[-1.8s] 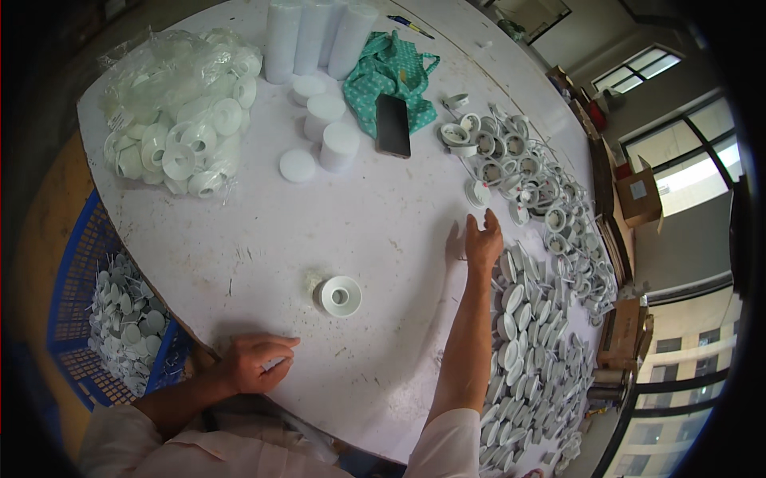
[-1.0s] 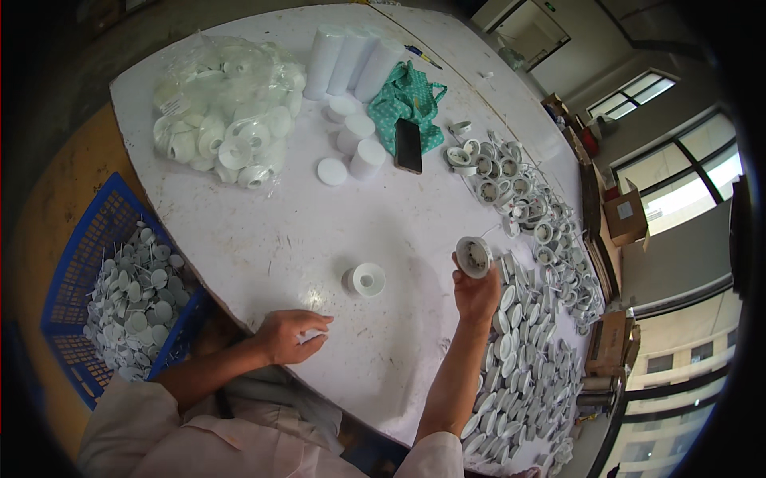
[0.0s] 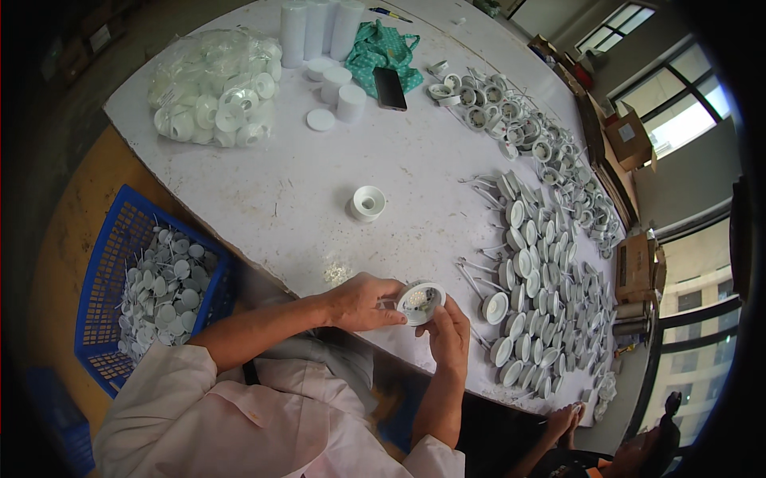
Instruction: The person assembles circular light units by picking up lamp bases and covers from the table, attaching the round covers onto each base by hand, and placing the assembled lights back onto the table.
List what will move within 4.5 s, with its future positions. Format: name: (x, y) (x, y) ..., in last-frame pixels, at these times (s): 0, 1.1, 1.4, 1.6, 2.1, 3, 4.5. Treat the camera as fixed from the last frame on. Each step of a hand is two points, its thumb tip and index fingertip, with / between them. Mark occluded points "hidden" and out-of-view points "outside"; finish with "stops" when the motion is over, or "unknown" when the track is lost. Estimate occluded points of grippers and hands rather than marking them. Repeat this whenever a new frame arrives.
white round lamp base with wire: (420, 302) (334, 242) (333, 239) (333, 240) (334, 239) (358, 259) (387, 283)
white conical lamp cover: (369, 201) (369, 201) (371, 199) (370, 199) (385, 203) (354, 260) (386, 284)
left hand: (399, 324)/(405, 303) (326, 262)/(332, 252) (326, 261)/(332, 251) (327, 261)/(333, 250) (327, 258)/(334, 249) (346, 271)/(350, 263) (371, 294)/(375, 289)
right hand: (439, 308)/(426, 290) (367, 222)/(396, 199) (363, 216)/(394, 195) (365, 214)/(393, 195) (381, 218)/(403, 197) (348, 282)/(378, 238) (400, 283)/(404, 274)

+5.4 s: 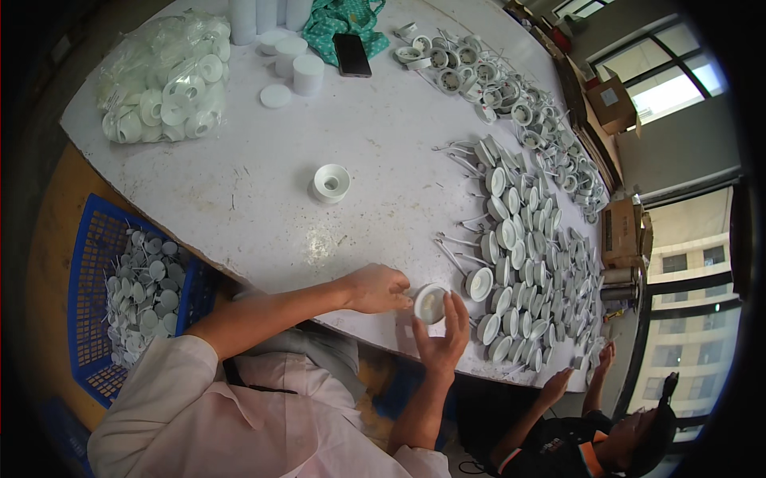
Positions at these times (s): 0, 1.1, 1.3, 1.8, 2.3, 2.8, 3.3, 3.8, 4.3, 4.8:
white round lamp base with wire: (432, 305) (462, 292) stops
white conical lamp cover: (432, 305) (463, 292) stops
white round lamp base with wire: hidden hidden hidden hidden (478, 86) (499, 105) (470, 180) (403, 271) (401, 281) (396, 288)
left hand: (403, 303)/(404, 290) (379, 294)/(382, 287) (381, 293)/(385, 286) (345, 267)/(348, 257) (347, 271)/(350, 255) (350, 268)/(351, 256) (358, 265)/(362, 247) (392, 300)/(395, 283) (384, 299)/(390, 289) (380, 298)/(384, 293)
right hand: (417, 320)/(446, 297) (448, 300)/(470, 294) (459, 300)/(478, 292) (469, 170)/(476, 163) (472, 90)/(485, 92) (504, 110)/(501, 112) (479, 196)/(478, 193) (401, 306)/(405, 296) (378, 307)/(432, 261) (379, 307)/(422, 270)

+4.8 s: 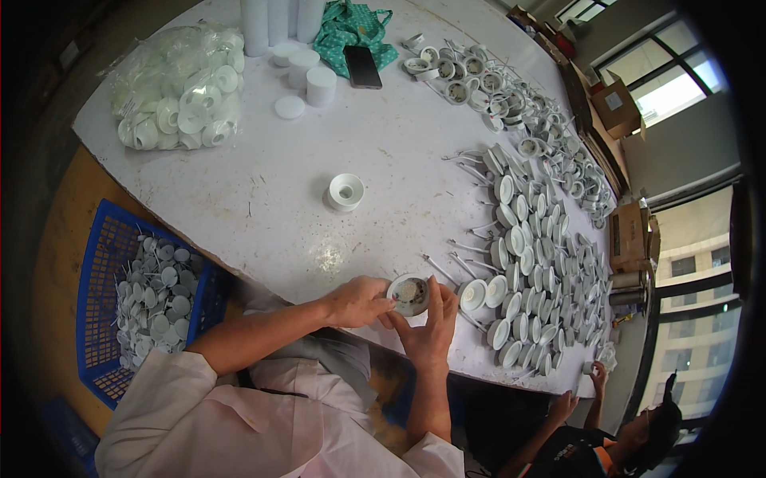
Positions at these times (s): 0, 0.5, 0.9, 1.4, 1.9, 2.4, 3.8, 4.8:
white round lamp base with wire: (408, 295) (410, 289) (473, 235) (488, 212) (492, 207) (406, 252) (324, 255) (340, 250)
white conical lamp cover: (347, 189) (347, 189) (347, 189) (347, 189) (347, 189) (347, 189) (367, 189) (352, 252)
left hand: (392, 305)/(396, 301) (394, 298)/(396, 296) (399, 265)/(404, 250) (395, 256)/(401, 244) (398, 257)/(404, 245) (406, 283)/(401, 256) (320, 273)/(326, 267) (337, 272)/(340, 258)
right hand: (391, 314)/(433, 277) (398, 306)/(429, 266) (460, 250)/(485, 221) (479, 221)/(498, 204) (481, 222)/(500, 193) (407, 275)/(415, 219) (384, 187)/(383, 192) (366, 245)/(369, 242)

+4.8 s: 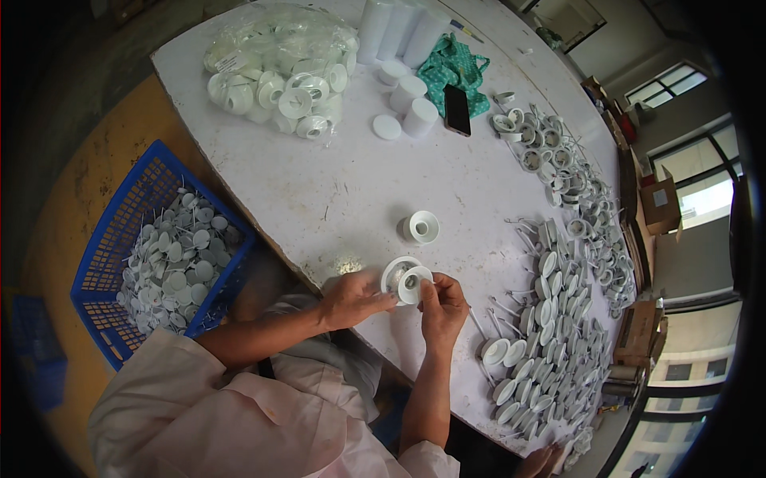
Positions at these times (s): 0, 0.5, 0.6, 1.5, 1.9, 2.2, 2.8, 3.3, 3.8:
white round lamp base with wire: (402, 278) (402, 280) (402, 280) (402, 285) (403, 286) (405, 288) (408, 294) (414, 299) (422, 311)
white conical lamp cover: (414, 284) (408, 285) (408, 284) (403, 286) (404, 288) (407, 289) (411, 296) (420, 301) (435, 314)
left hand: (394, 297)/(397, 284) (391, 299)/(397, 283) (392, 300)/(397, 284) (388, 295)/(390, 287) (390, 295)/(392, 288) (393, 298)/(394, 290) (401, 300)/(405, 291) (406, 307)/(406, 299) (405, 324)/(405, 316)
right hand: (426, 281)/(429, 279) (415, 282)/(425, 279) (415, 282)/(424, 279) (413, 284)/(418, 281) (411, 286)/(416, 281) (413, 287)/(418, 282) (421, 294)/(427, 289) (412, 313)/(448, 284) (417, 329)/(447, 297)

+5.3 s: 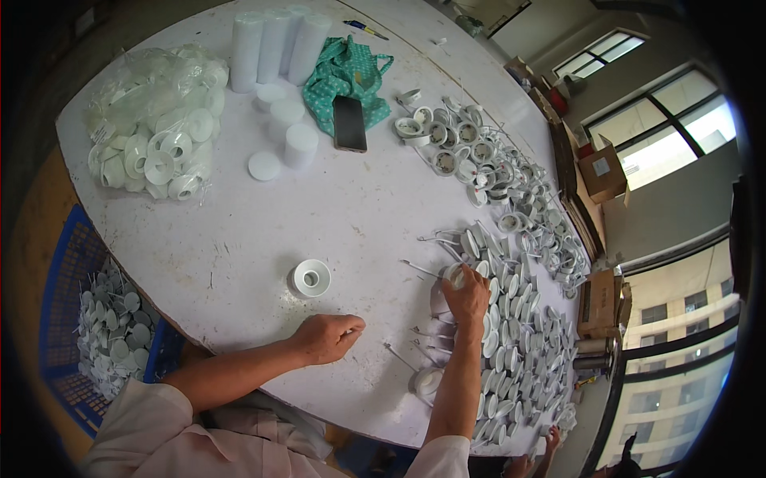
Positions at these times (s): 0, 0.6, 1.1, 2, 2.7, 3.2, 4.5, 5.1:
white round lamp base with wire: (444, 163) (444, 163) (444, 163) (388, 243) (376, 343) (288, 329) (245, 318) (255, 328)
white conical lamp cover: (311, 277) (311, 277) (311, 277) (311, 277) (311, 277) (311, 277) (315, 276) (332, 284)
left hand: (356, 335)/(359, 328) (361, 338)/(362, 335) (366, 344)/(365, 341) (379, 317)/(380, 301) (382, 350)/(387, 328) (298, 339)/(304, 313) (266, 326)/(270, 302) (274, 336)/(279, 307)
right hand: (447, 284)/(466, 265) (455, 225)/(465, 218) (429, 182)/(433, 173) (423, 280)/(416, 282) (349, 378)/(351, 368) (296, 381)/(295, 383) (310, 286)/(344, 257) (329, 290)/(358, 265)

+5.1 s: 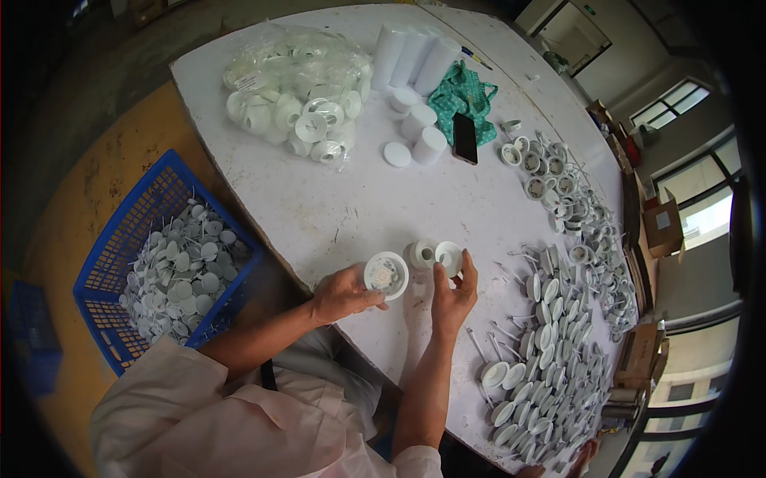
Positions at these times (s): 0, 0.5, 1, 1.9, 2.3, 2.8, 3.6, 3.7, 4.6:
white round lamp base with wire: (385, 275) (396, 289) (388, 293) (400, 300) (401, 301) (402, 311) (407, 318) (409, 319) (415, 323)
white conical lamp cover: (448, 258) (455, 299) (428, 305) (409, 307) (402, 303) (402, 312) (408, 318) (410, 319) (417, 323)
left hand: (381, 296)/(388, 274) (389, 301)/(397, 284) (391, 297)/(394, 290) (389, 285)/(396, 299) (391, 302)/(391, 306) (384, 314)/(397, 303) (391, 329)/(400, 313) (392, 333)/(401, 315) (397, 332)/(401, 325)
right hand: (434, 269)/(463, 252) (443, 309)/(470, 287) (411, 322)/(436, 294) (392, 323)/(430, 293) (401, 322)/(428, 294) (407, 314)/(414, 299) (411, 319)/(418, 305) (413, 320)/(420, 306) (400, 340)/(426, 307)

